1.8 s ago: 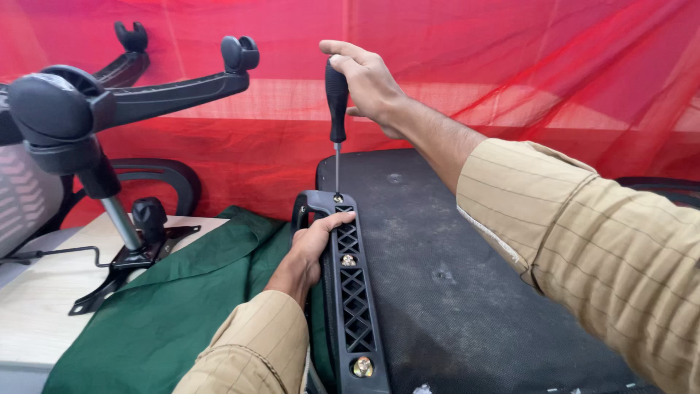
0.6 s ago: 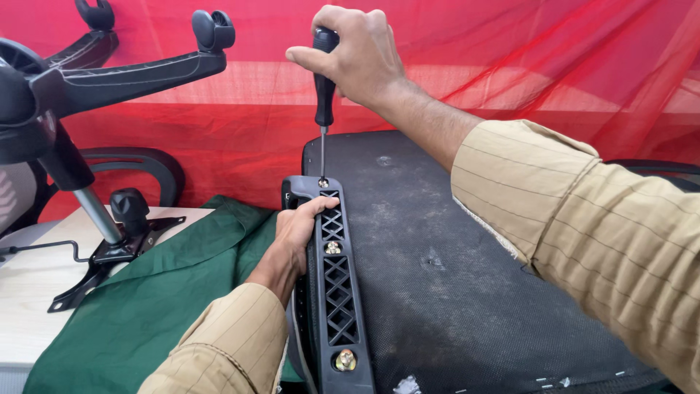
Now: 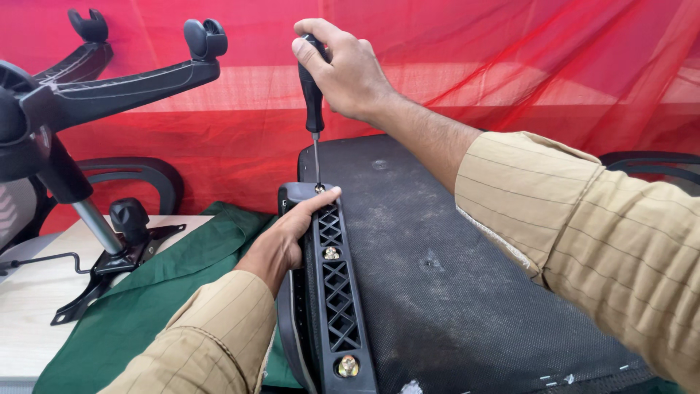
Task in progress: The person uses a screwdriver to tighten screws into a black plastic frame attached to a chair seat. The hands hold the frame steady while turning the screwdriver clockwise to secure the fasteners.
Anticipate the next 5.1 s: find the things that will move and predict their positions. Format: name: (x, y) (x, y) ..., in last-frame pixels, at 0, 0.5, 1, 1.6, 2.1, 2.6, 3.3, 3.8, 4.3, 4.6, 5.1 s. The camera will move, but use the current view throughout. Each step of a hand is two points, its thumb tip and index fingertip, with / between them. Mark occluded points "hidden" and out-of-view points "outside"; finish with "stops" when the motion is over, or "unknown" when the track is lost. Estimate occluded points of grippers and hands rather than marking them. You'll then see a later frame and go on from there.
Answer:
right hand: (301, 44)/(303, 29) (301, 40)/(290, 19) (292, 33)/(291, 19) (283, 42)/(298, 27) (295, 59)/(319, 29) (292, 59)/(311, 28) (294, 50)/(303, 33) (303, 57)/(307, 35) (287, 43)/(284, 30) (278, 54)/(299, 46) (284, 53)/(314, 49)

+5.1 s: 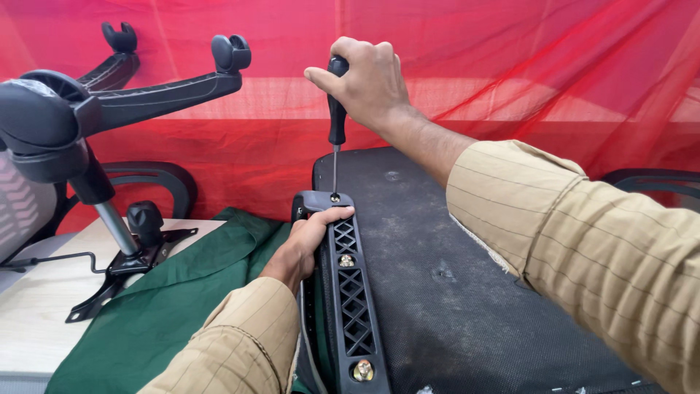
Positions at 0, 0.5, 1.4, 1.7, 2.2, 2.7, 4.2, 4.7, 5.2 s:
right hand: (306, 67)/(334, 63) (315, 55)/(302, 38) (315, 62)/(315, 57) (312, 62)/(311, 56) (306, 75)/(324, 48) (320, 74)/(324, 53) (330, 65)/(329, 48) (349, 74)/(346, 40) (299, 66)/(306, 50)

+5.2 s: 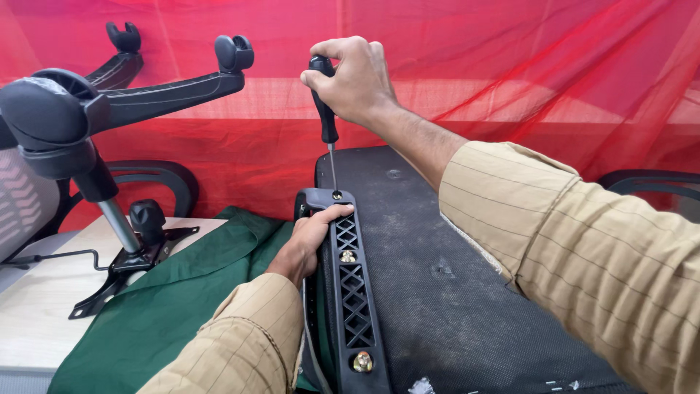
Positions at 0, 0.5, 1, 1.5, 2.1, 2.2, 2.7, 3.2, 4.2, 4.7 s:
left hand: (348, 208)/(350, 220) (346, 209)/(348, 219) (347, 207)/(348, 220) (346, 201)/(343, 213) (347, 201)/(353, 215) (350, 215)/(357, 225) (350, 225)/(354, 229) stops
right hand: (299, 69)/(306, 52) (315, 66)/(311, 51) (308, 67)/(328, 74) (320, 52)/(308, 74) (333, 44)/(316, 71) (331, 50)/(319, 72) (312, 54)/(298, 46) (321, 55)/(298, 67) (316, 64)/(319, 64) (327, 73)/(313, 56)

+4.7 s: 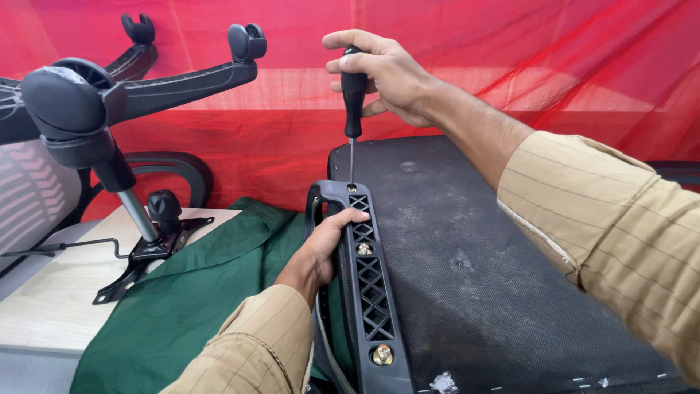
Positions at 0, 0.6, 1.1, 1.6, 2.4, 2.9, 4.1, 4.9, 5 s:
left hand: (363, 215)/(371, 224) (363, 214)/(370, 224) (366, 215)/(373, 224) (364, 215)/(357, 215) (365, 212)/(367, 220) stops
right hand: (345, 61)/(331, 44) (326, 58)/(331, 56) (347, 38)/(324, 30) (377, 33)/(369, 51) (352, 40)/(342, 40) (331, 42)/(310, 58) (365, 44)/(347, 61) (370, 41)/(354, 53) (363, 39)/(343, 52)

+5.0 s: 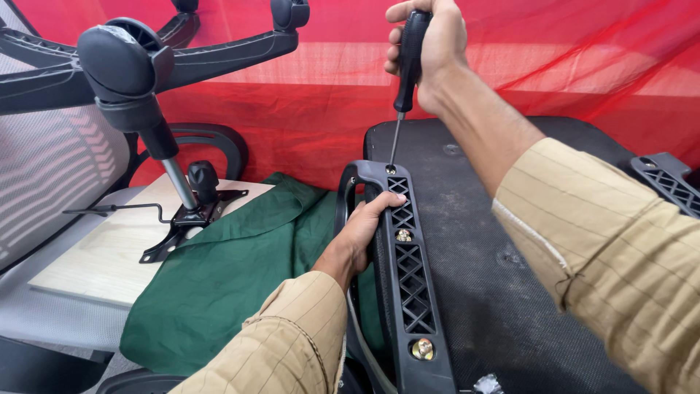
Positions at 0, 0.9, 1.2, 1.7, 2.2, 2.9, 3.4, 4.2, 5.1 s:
black-handled screwdriver: (406, 90) (400, 98) (406, 90) (397, 101) (385, 94) (397, 91) (401, 89) (392, 96) (397, 94)
right hand: (418, 4)/(394, 19) outside/(401, 17) (402, 8)/(392, 29) (405, 3)/(398, 11) (372, 20)/(347, 39) (403, 1)/(390, 12) outside/(384, 16) (383, 13)/(369, 17) (390, 20)/(352, 18)

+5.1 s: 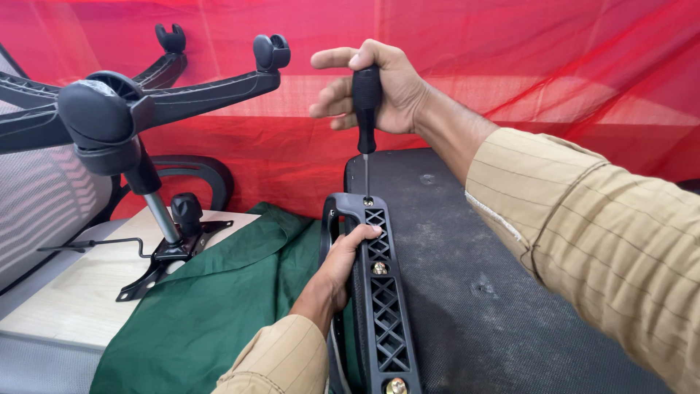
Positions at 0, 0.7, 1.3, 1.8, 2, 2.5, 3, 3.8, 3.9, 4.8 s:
right hand: (356, 67)/(322, 65) (367, 48)/(357, 60) (358, 48)/(329, 58) (360, 45)/(350, 50) (379, 39)/(368, 54) (385, 50)/(372, 69) (379, 46)/(369, 56) (364, 47)/(341, 53) (367, 50)/(349, 53) (365, 60)/(331, 62)

